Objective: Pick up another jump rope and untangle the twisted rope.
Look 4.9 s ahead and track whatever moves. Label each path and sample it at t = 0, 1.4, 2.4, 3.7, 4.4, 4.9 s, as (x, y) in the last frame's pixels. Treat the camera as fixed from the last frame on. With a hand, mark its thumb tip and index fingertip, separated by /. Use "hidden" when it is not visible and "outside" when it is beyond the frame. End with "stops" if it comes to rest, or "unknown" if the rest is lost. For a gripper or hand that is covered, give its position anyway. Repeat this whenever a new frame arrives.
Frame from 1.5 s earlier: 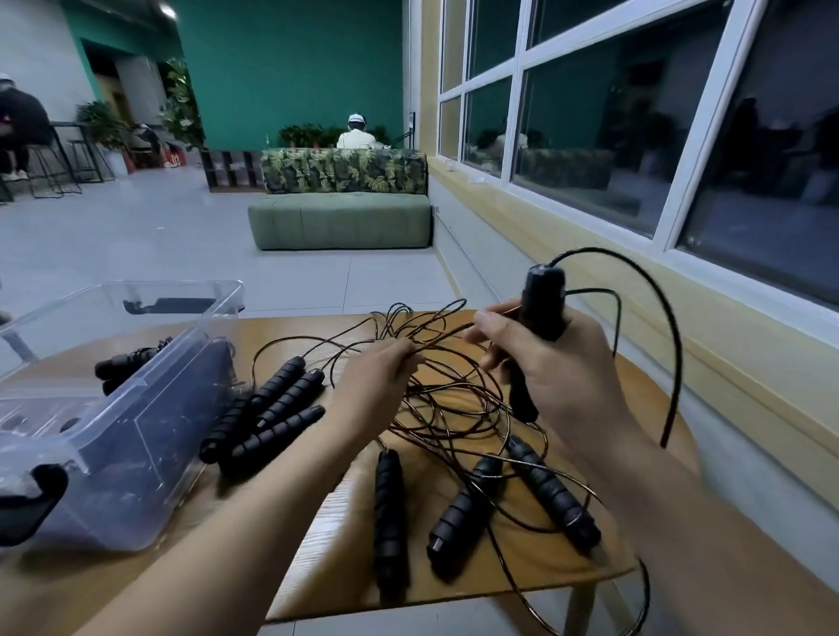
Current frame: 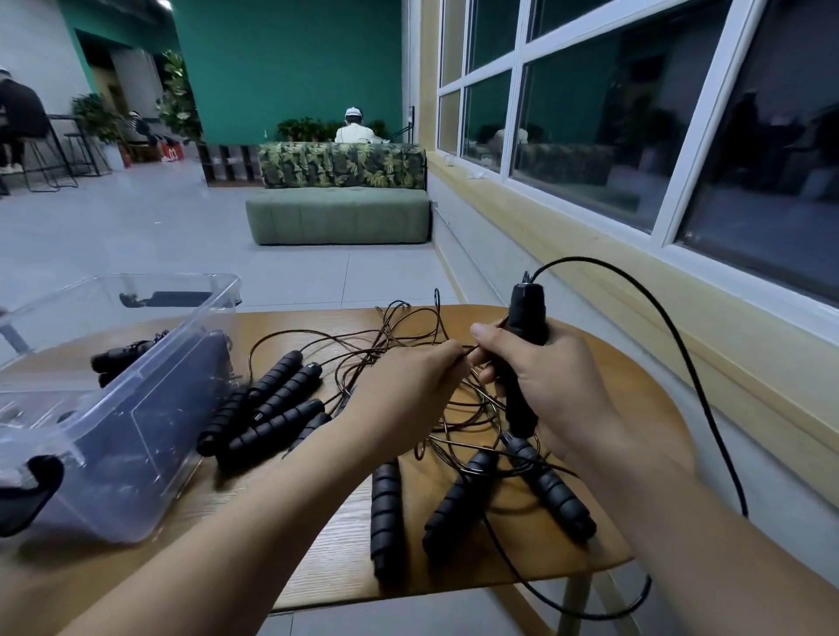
black jump rope with foam handles: (524, 341) (548, 323) (568, 325) (507, 368) (556, 338) (498, 361)
left hand: (470, 359)/(453, 374) (397, 321)/(387, 324) (424, 352)/(417, 364) (455, 345)/(436, 360) (394, 315)/(393, 326) (442, 345)/(443, 350)
right hand: (479, 326)/(482, 342) (504, 294)/(498, 306) (531, 284)/(523, 292) (461, 332)/(465, 343) (523, 284)/(521, 292) (455, 332)/(458, 344)

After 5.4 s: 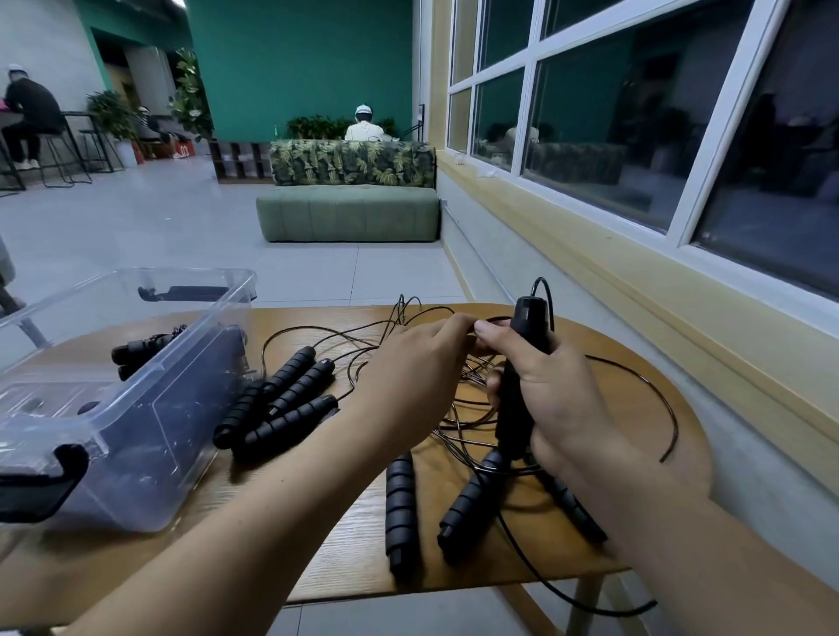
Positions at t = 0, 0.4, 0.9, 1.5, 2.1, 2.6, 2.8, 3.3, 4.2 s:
black jump rope with foam handles: (520, 370) (530, 363) (567, 341) (522, 369) (568, 340) (527, 363) (517, 369) (559, 343) (523, 360)
left hand: (460, 343)/(475, 326) (458, 354)/(461, 347) (414, 318)/(413, 322) (472, 343)/(463, 347) (404, 340)/(398, 354) (467, 331)/(457, 336) (470, 351)/(467, 356) (424, 353)/(417, 362) (480, 350)/(475, 360)
right hand: (480, 327)/(482, 335) (489, 319)/(496, 328) (541, 289)/(541, 288) (479, 329)/(480, 340) (539, 289)/(544, 297) (488, 319)/(489, 321) (480, 333)/(479, 342) (523, 301)/(523, 306) (481, 332)/(490, 336)

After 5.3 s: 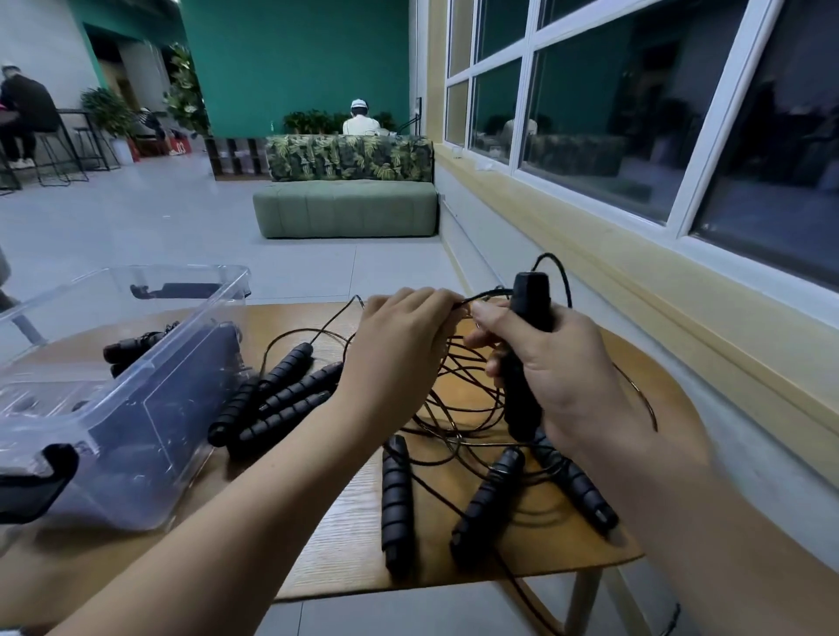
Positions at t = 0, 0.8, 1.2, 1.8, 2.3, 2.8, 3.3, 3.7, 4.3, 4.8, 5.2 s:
black jump rope with foam handles: (524, 351) (551, 336) (519, 345) (553, 334) (576, 325) (527, 337) (514, 293) (522, 227) (549, 245) (530, 240) (548, 275)
left hand: (456, 308)/(455, 305) (439, 333)/(440, 336) (456, 318)/(464, 319) (459, 351)/(462, 343) (467, 353)/(463, 353) (495, 359)/(476, 351) (523, 417)/(495, 360) (466, 395)/(450, 327) (472, 360)/(420, 287) (461, 328)/(446, 310) (478, 333)/(478, 365)
right hand: (482, 306)/(482, 316) (518, 292)/(517, 298) (472, 312)/(475, 307) (518, 289)/(524, 296) (550, 270)/(557, 276) (487, 322)/(489, 329) (479, 257)/(480, 261) (485, 191)/(488, 193) (523, 203)/(526, 207) (494, 198)/(497, 203) (515, 234)/(518, 237)

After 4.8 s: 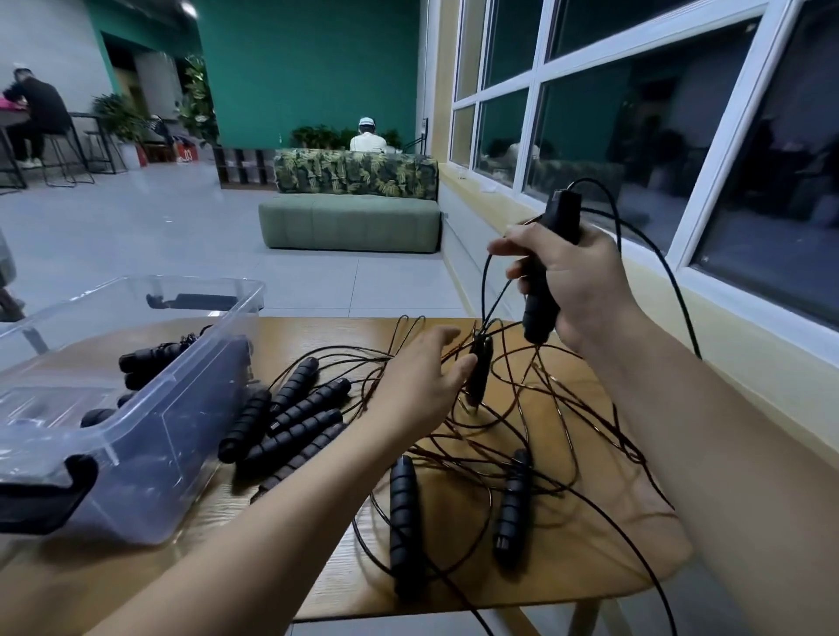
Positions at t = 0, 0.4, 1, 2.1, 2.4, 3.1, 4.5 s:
black jump rope with foam handles: (547, 273) (560, 306) (619, 312) (602, 331) (608, 321) (612, 318) (580, 331)
left hand: (475, 353)/(459, 334) (489, 358)/(487, 389) (478, 366)/(465, 382) (509, 390)/(486, 348) (503, 381)/(497, 352) (467, 358)/(462, 345) (505, 288)/(496, 254)
right hand: (513, 232)/(516, 236) (531, 266)/(534, 269) (601, 268)/(602, 270) (579, 289)/(582, 289) (590, 278)/(590, 279) (589, 271)/(589, 276) (545, 286)/(546, 291)

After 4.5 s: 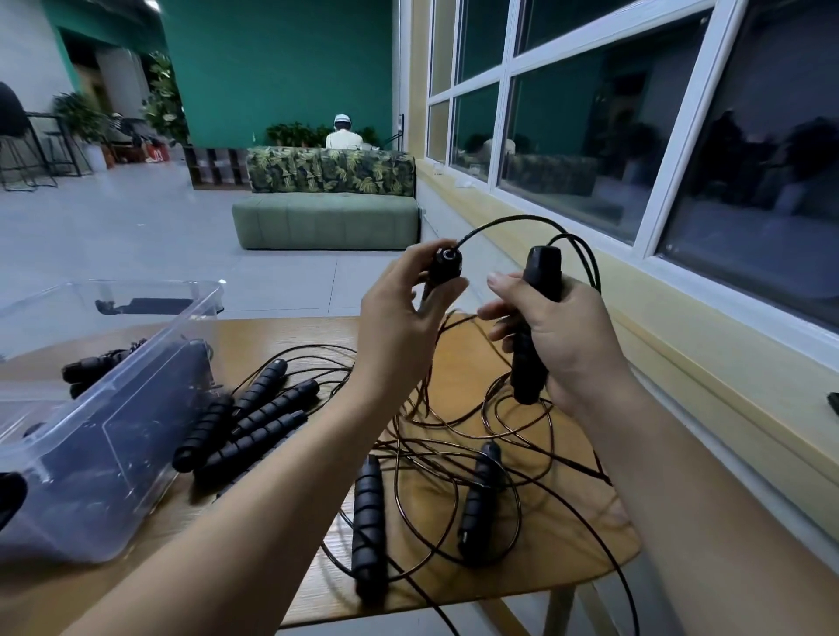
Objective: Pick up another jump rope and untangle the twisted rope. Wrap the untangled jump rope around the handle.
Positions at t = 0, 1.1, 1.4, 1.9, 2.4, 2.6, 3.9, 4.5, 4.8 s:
black jump rope with foam handles: (532, 321) (430, 376) (435, 377) (455, 351) (470, 336) (499, 328) (436, 408) (464, 350) (452, 459)
left hand: (458, 281)/(448, 246) (389, 344)/(401, 343) (396, 339)/(394, 334) (363, 313)/(419, 388) (445, 384)/(478, 460) (477, 438)/(478, 473) (399, 427)/(398, 464) (446, 433)/(446, 469) (442, 424)/(408, 460)
right hand: (496, 277)/(499, 283) (419, 388)/(422, 318) (408, 428)/(420, 361) (450, 442)/(428, 364) (451, 395)/(459, 331) (488, 381)/(500, 307) (477, 515)/(438, 436) (469, 406)/(480, 334) (495, 506)/(454, 434)

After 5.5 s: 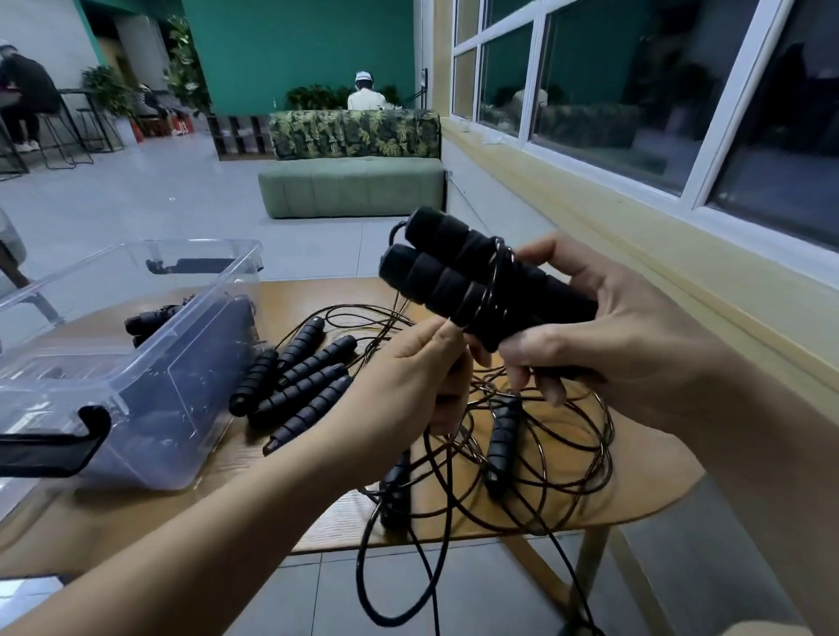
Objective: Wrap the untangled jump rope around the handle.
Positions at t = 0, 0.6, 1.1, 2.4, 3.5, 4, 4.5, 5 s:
black jump rope with foam handles: (488, 286) (519, 304) (536, 429) (524, 243) (508, 119) (581, 20) (542, 32) (504, 92)
left hand: (461, 323)/(476, 374) (479, 364)/(482, 396) (488, 384)/(443, 398) (455, 392)/(488, 386) (481, 286)/(498, 290) (332, 311)/(338, 291) (384, 315)/(445, 232) (511, 234)/(493, 196)
right hand: (510, 361)/(500, 282) (539, 351)/(529, 290) (601, 461)/(534, 408) (547, 302)/(537, 233) (524, 196)/(527, 107) (591, 112)/(610, 3) (553, 115)/(570, 12) (508, 163)/(527, 66)

